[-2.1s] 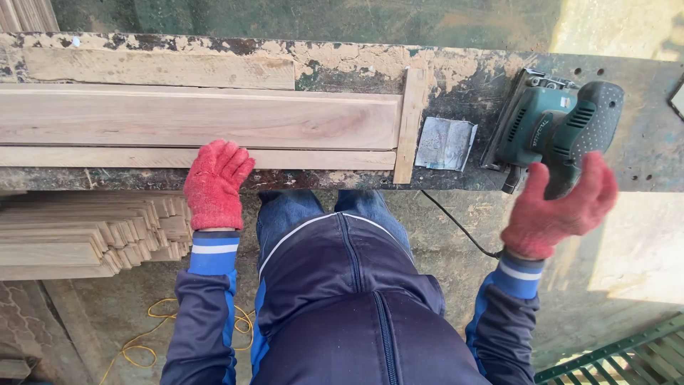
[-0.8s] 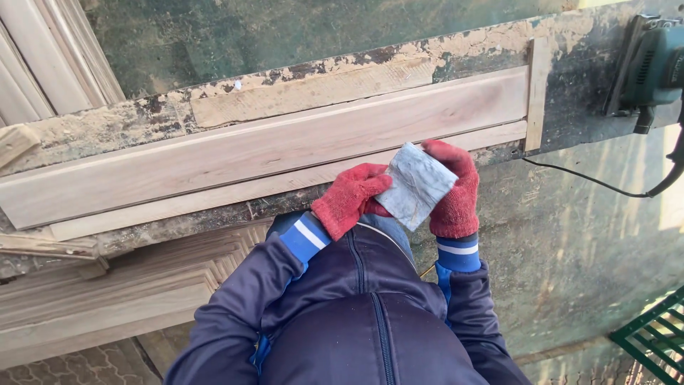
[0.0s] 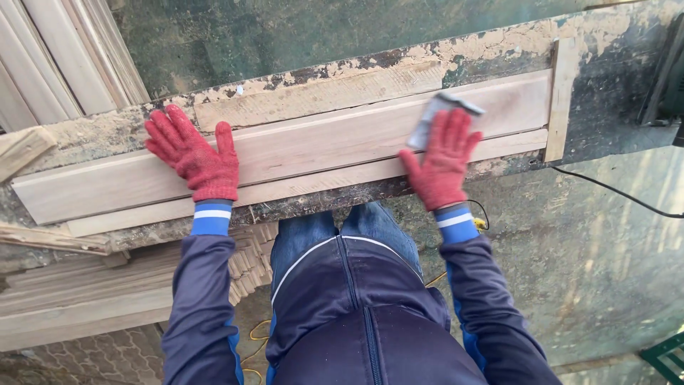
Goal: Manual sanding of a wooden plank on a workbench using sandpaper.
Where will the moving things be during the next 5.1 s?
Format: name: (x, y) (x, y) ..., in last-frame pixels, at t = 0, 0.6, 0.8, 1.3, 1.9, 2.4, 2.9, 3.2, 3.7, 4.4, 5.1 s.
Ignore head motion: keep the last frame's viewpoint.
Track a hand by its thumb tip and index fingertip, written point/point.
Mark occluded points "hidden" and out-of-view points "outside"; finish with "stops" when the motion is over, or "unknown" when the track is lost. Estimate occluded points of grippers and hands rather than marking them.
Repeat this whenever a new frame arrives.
folded gray-blue sandpaper: (441, 123) (384, 124) (254, 159) (239, 160) (255, 147) (264, 145) (308, 131) (305, 131) (434, 92) (421, 121) (420, 144)
left hand: (227, 122)/(170, 104) (218, 131)/(172, 102) (216, 130)/(172, 103) (203, 133)/(162, 108) (206, 136)/(166, 111) (207, 137)/(167, 113) (211, 136)/(171, 114) (210, 137)/(168, 114) (199, 137)/(167, 117) stops
right hand: (399, 153)/(439, 111) (367, 141)/(386, 114) (247, 183)/(243, 153) (238, 189)/(224, 157) (243, 167)/(241, 140) (248, 155)/(248, 139) (300, 139)/(304, 130) (296, 136)/(296, 124) (416, 106)/(417, 91) (410, 126)/(409, 114) (407, 150)/(407, 137)

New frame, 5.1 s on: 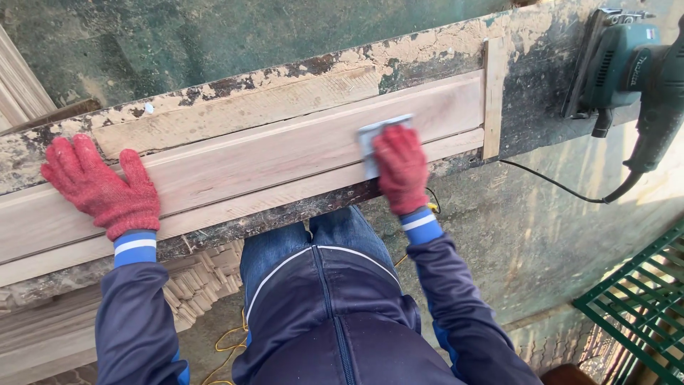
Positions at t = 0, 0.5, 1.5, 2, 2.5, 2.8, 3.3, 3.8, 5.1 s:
folded gray-blue sandpaper: (387, 145) (310, 160) (294, 171) (374, 154) (322, 156) (469, 123) (454, 123) (333, 148) outside
left hand: (131, 150)/(89, 134) (126, 149)/(79, 134) (144, 135)/(84, 117) (149, 136)/(87, 116) (145, 141)/(94, 123) (150, 147)/(98, 124) (153, 146)/(103, 121) (151, 149)/(97, 128) outside
right hand: (374, 150)/(373, 138) (309, 174)/(299, 155) (285, 184)/(278, 173) (358, 163)/(359, 147) (320, 174)/(308, 156) (453, 134)/(457, 115) (437, 133)/(446, 110) (328, 162)/(317, 141) outside

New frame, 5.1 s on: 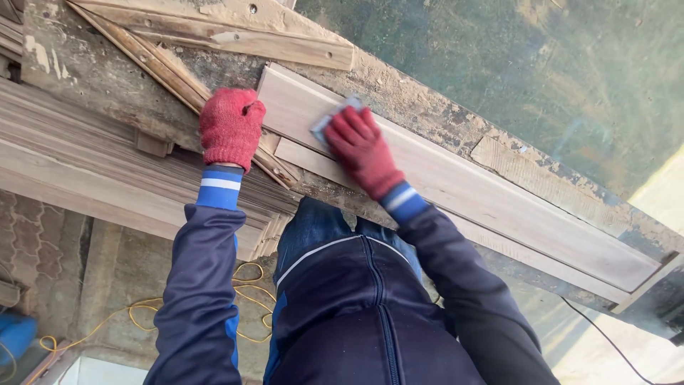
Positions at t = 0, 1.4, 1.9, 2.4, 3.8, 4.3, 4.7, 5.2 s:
folded gray-blue sandpaper: (340, 125) (265, 81) (278, 121) (280, 115) (381, 160) (487, 205) (483, 224) (499, 241)
long pale wooden plank: (470, 188) (470, 188) (470, 188) (470, 188) (470, 188) (508, 195) (473, 206) (527, 242)
left hand: (262, 105)/(254, 97) (246, 120)/(246, 113) (255, 123)/(257, 118) (260, 122)/(266, 113) (267, 135)/(267, 122) (279, 127)/(262, 104) (262, 96)/(256, 113) (269, 100)/(299, 66)
right hand: (326, 139)/(327, 129) (259, 112)/(245, 88) (271, 148)/(259, 125) (272, 144)/(264, 115) (355, 175)/(365, 152) (466, 196)/(490, 184) (470, 218)/(489, 208) (495, 237)/(530, 221)

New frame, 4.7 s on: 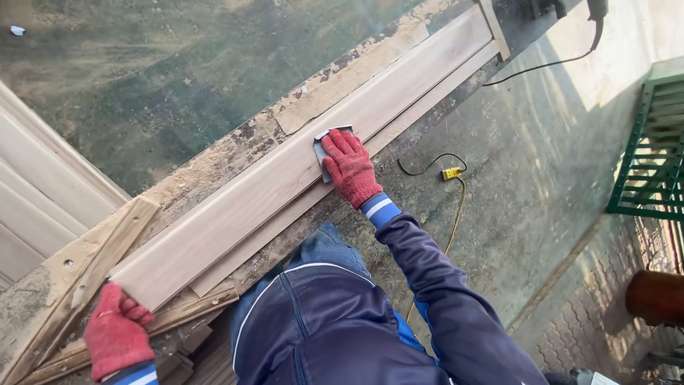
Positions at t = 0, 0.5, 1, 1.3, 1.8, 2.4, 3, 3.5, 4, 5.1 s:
folded gray-blue sandpaper: (336, 152) (335, 158) (138, 331) (140, 313) (231, 215) (252, 196) (278, 205) (288, 208) (291, 202) (240, 238)
long pale wooden plank: (329, 144) (346, 160) (311, 206) (302, 202) (279, 210) (296, 175) (329, 146) (343, 133) (360, 122) (342, 134)
left hand: (109, 284)/(123, 296) (41, 320)/(47, 270) outside/(36, 296) (3, 371)/(28, 307) outside/(6, 320) (22, 366)/(52, 301) (87, 326)/(109, 299) (155, 280)/(153, 279) (182, 272)/(174, 280) (171, 278)/(178, 285)
right hand: (323, 161)/(323, 140) (326, 162)/(329, 124) (130, 344)/(80, 320) (135, 326)/(83, 303) (210, 223)/(203, 180) (232, 207)/(231, 164) (263, 219)/(247, 183) (287, 228)/(270, 211) (291, 221)/(272, 208) (247, 262)/(234, 254)

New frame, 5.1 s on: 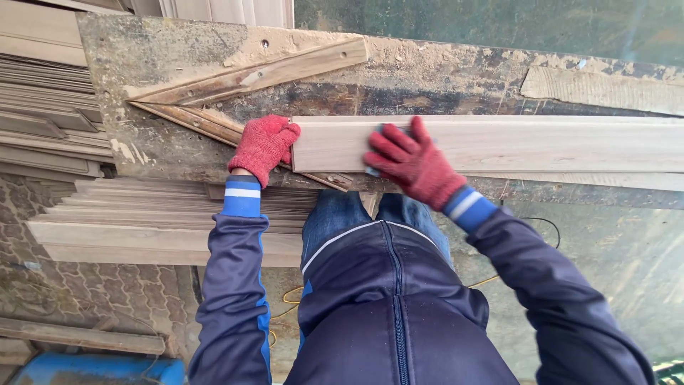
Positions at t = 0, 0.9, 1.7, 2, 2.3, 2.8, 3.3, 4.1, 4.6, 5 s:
folded gray-blue sandpaper: (389, 150) (359, 151) (402, 150) (336, 138) (428, 139) (421, 134) (396, 149) (524, 136) (505, 140) (557, 153)
long pale wooden plank: (561, 144) (555, 149) (557, 148) (561, 145) (563, 139) (568, 142) (566, 135) (573, 141) (578, 138) (587, 137)
left hand: (301, 129)/(296, 139) (304, 127)/(297, 140) (306, 131)/(299, 142) (301, 126)/(297, 135) (305, 130)/(301, 138) (309, 132)/(303, 134) (308, 134)/(298, 154) (308, 133)/(296, 129) (461, 106)/(447, 104) (484, 113)/(473, 107)
right hand: (376, 173)/(370, 157) (329, 168)/(323, 157) (386, 166)/(378, 151) (309, 153)/(300, 126) (404, 156)/(424, 117) (397, 154)/(415, 106) (370, 170)/(365, 158) (481, 152)/(512, 121) (489, 144)/(482, 134) (555, 131)/(569, 117)

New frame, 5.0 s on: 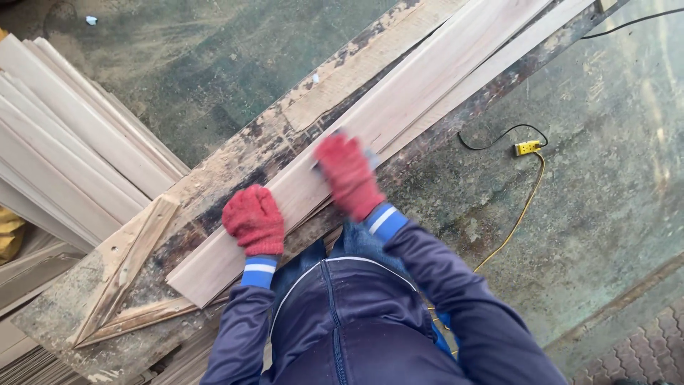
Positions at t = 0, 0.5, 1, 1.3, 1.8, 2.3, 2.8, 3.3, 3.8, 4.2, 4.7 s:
folded gray-blue sandpaper: (345, 163) (469, 71) (423, 111) (510, 45) outside (531, 1) (531, 10) outside outside (529, 21) outside
long pale wooden plank: (369, 123) (380, 136) (382, 137) (397, 126) (433, 98) (423, 102) stops
left hand: (271, 186)/(266, 185) (275, 198)/(268, 191) (278, 195)/(269, 186) (296, 175)/(283, 158) (392, 96)/(365, 70) (396, 97)/(361, 81) (393, 97)/(360, 81) (393, 93)/(361, 76) (393, 95)/(360, 79) (390, 96)/(357, 81) (394, 92)/(360, 79)
right hand: (327, 152)/(323, 138) (459, 69)/(475, 40) (407, 118)/(410, 87) (494, 48)/(510, 19) outside (508, 11)/outside (515, 10)/outside outside outside (517, 18)/outside outside

